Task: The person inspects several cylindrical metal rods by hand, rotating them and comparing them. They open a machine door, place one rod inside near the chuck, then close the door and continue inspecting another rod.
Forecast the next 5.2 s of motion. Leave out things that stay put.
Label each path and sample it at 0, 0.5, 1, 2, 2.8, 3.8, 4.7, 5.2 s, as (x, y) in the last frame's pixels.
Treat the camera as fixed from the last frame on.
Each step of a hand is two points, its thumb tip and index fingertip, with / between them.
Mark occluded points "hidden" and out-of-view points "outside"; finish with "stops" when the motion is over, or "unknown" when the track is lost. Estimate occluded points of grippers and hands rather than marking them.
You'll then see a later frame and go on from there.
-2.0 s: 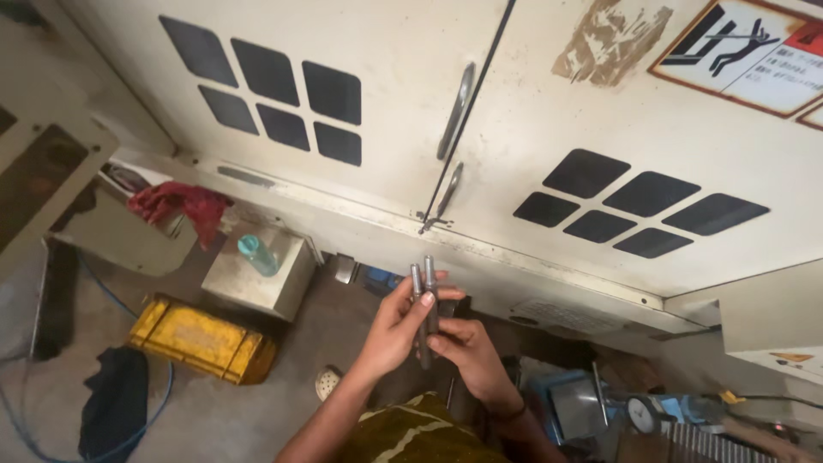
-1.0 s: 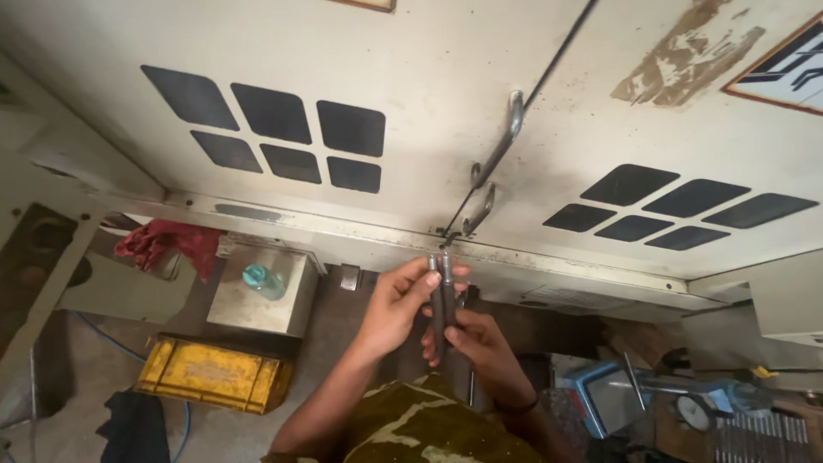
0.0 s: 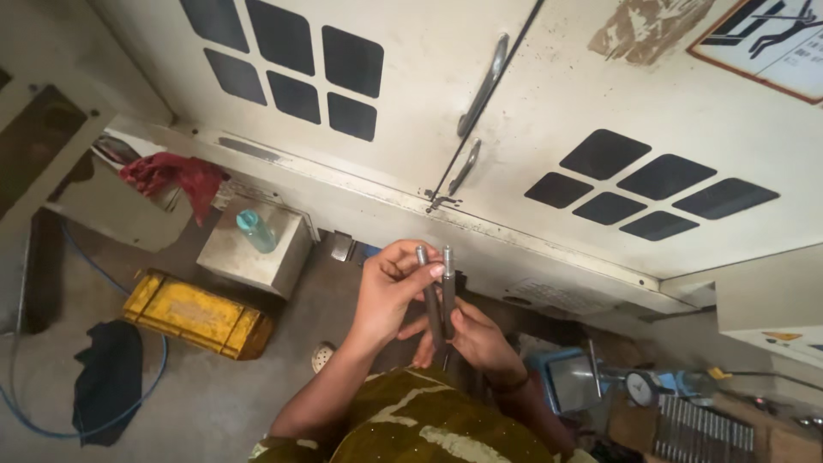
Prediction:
cylindrical metal rod: (447, 286) (470, 325) (513, 349) (528, 394) (523, 364) (486, 340) (494, 329) (498, 342)
cylindrical metal rod: (430, 296) (450, 333) (494, 378) (504, 395) (499, 367) (478, 358) (484, 335) (486, 350)
left hand: (436, 267)/(434, 256) (452, 308)/(444, 293) (485, 357)/(492, 322) (529, 404)/(536, 396) (529, 387)/(538, 370) (480, 338)/(486, 310) (465, 318)/(496, 302) (498, 331)/(499, 310)
right hand: (458, 304)/(420, 293) (489, 331)/(453, 324) (527, 357)/(483, 349) (497, 382)/(486, 350) (497, 355)/(492, 342) (492, 350)/(472, 360) (495, 355)/(494, 333) (515, 363)/(481, 343)

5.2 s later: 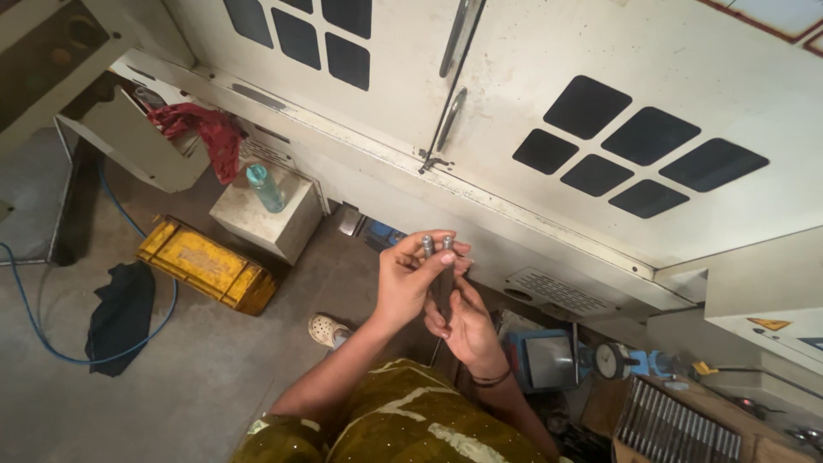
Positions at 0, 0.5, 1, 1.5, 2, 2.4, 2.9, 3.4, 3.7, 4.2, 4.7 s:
cylindrical metal rod: (447, 268) (441, 276) (426, 268) (456, 259) (496, 227) (464, 153) (418, 133) (379, 64) (356, 1) outside hidden
cylindrical metal rod: (433, 273) (416, 266) (405, 279) (407, 293) (388, 127) (437, 55) (405, 41) outside outside outside outside
cream sliding machine door with long handle: (334, 54) (334, 54) (334, 54) (334, 54) (334, 54) outside outside outside outside outside outside
left hand: (447, 255)/(451, 236) (440, 260)/(462, 249) (402, 240)/(416, 235) (413, 248)/(437, 247) (406, 105)/(421, 87) (458, 35)/(479, 49) (425, 22)/(438, 43) outside/(317, 11) outside outside outside
right hand: (461, 289)/(433, 271) (463, 291)/(436, 290) (430, 298)/(423, 284) (502, 264)/(467, 255) (541, 233)/(513, 228) (510, 152)/(477, 151) (461, 123)/(432, 120) (425, 60)/(392, 59) (385, 0)/outside outside outside

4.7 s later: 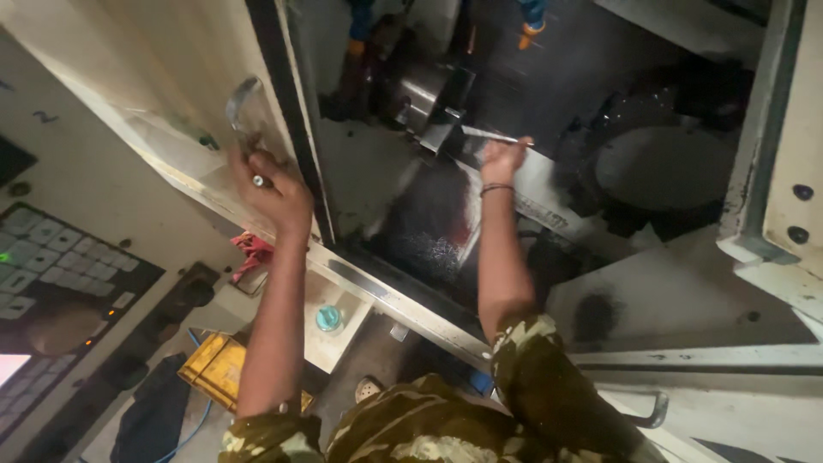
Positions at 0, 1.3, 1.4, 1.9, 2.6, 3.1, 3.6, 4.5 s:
cylindrical metal rod: (494, 136) (458, 153) (456, 168) (458, 162) (457, 159) (459, 163) (469, 168) (466, 168)
cream sliding machine door with long handle: (186, 84) (190, 101) (193, 103) (193, 105) (188, 92) (191, 90) (194, 80) (196, 82)
right hand: (548, 119)/(510, 116) (483, 98)/(455, 116) (480, 96)/(472, 110) (448, 135)/(490, 113) (446, 134)/(492, 117) (445, 138)/(493, 115) (458, 142)/(479, 111) (456, 143)/(484, 113)

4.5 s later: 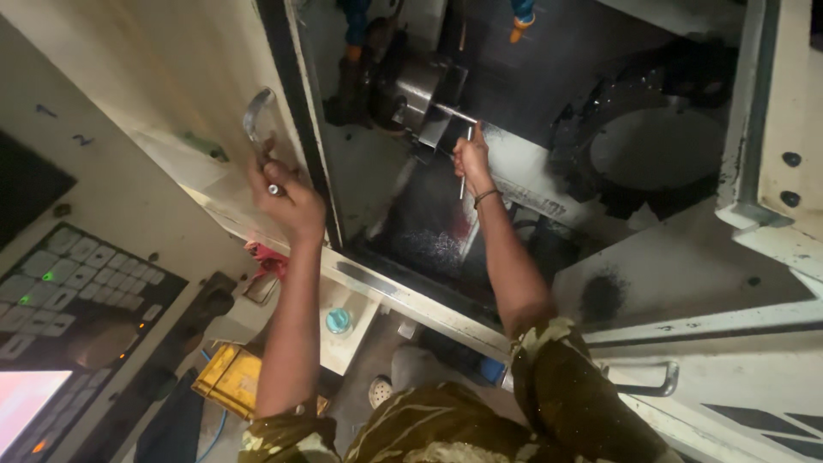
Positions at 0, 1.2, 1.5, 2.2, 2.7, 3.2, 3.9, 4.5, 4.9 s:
cylindrical metal rod: (276, 190) (485, 303) (600, 353) (685, 399) (690, 404) (753, 426) hidden hidden hidden
cylindrical metal rod: (465, 162) (672, 383) (676, 393) (734, 425) outside outside outside outside outside
cream sliding machine door with long handle: (199, 96) (402, 208) (498, 293) (575, 326) (592, 319) (625, 294) (625, 294) hidden hidden
cream sliding machine door with tape residue: (739, 386) outside outside outside outside outside outside outside outside
left hand: (270, 159)/(268, 139) (502, 280)/(500, 257) (623, 339)/(615, 309) (713, 383)/(704, 350) (718, 388)/(701, 348) (778, 417)/(770, 392) (765, 353)/(768, 337) (750, 317)/(758, 328) (781, 276)/(781, 294)
right hand: (454, 138)/(479, 107) (676, 382)/(650, 367) (666, 374)/(637, 389) (726, 408)/(694, 417) outside outside outside outside outside

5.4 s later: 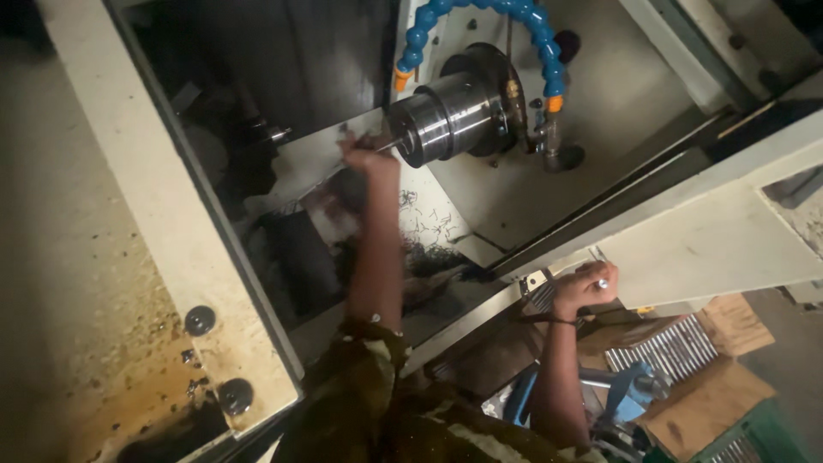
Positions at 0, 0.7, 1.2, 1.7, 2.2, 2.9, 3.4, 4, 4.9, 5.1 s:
cylindrical metal rod: hidden (400, 194) (406, 194) (380, 151) (380, 145) stops
cream sliding machine door with tape residue: (688, 199) (692, 198) (694, 197) (689, 197) (679, 203) (669, 205) (664, 208) (660, 207) (650, 205) (654, 201)
left hand: (342, 133)/(343, 126) (358, 144)/(378, 147) (368, 138)/(385, 138) (358, 147)/(359, 150) (374, 159)/(370, 148) (378, 161)/(372, 153) (376, 163)/(372, 152) (376, 159)/(373, 153) (371, 164)/(372, 153) (336, 143)/(331, 140)

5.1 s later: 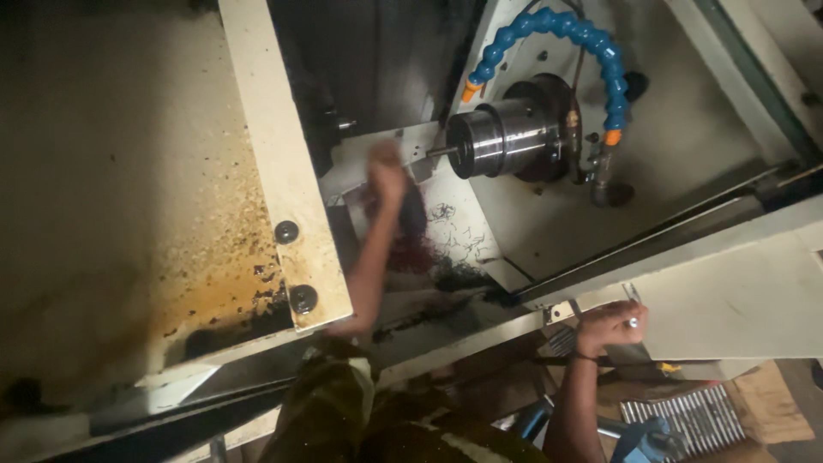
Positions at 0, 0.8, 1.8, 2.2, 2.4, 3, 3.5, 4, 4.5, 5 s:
cylindrical metal rod: (631, 323) (633, 324) (575, 329) (462, 369) (406, 401) (299, 415) outside outside outside outside
cylindrical metal rod: hidden (390, 166) hidden hidden hidden outside hidden hidden hidden hidden
cream sliding machine door with tape residue: (701, 251) (713, 252) (742, 259) (655, 386) outside outside outside stops
left hand: (396, 142)/(392, 139) (378, 138)/(366, 139) (361, 379)/(311, 370) outside/(187, 455) outside/(227, 436) outside outside outside outside outside
right hand: (639, 307)/(617, 314) (640, 309)/(615, 309) (576, 311)/(565, 306) (447, 358)/(439, 350) (378, 398)/(381, 399) (268, 418)/(284, 400) outside outside outside outside

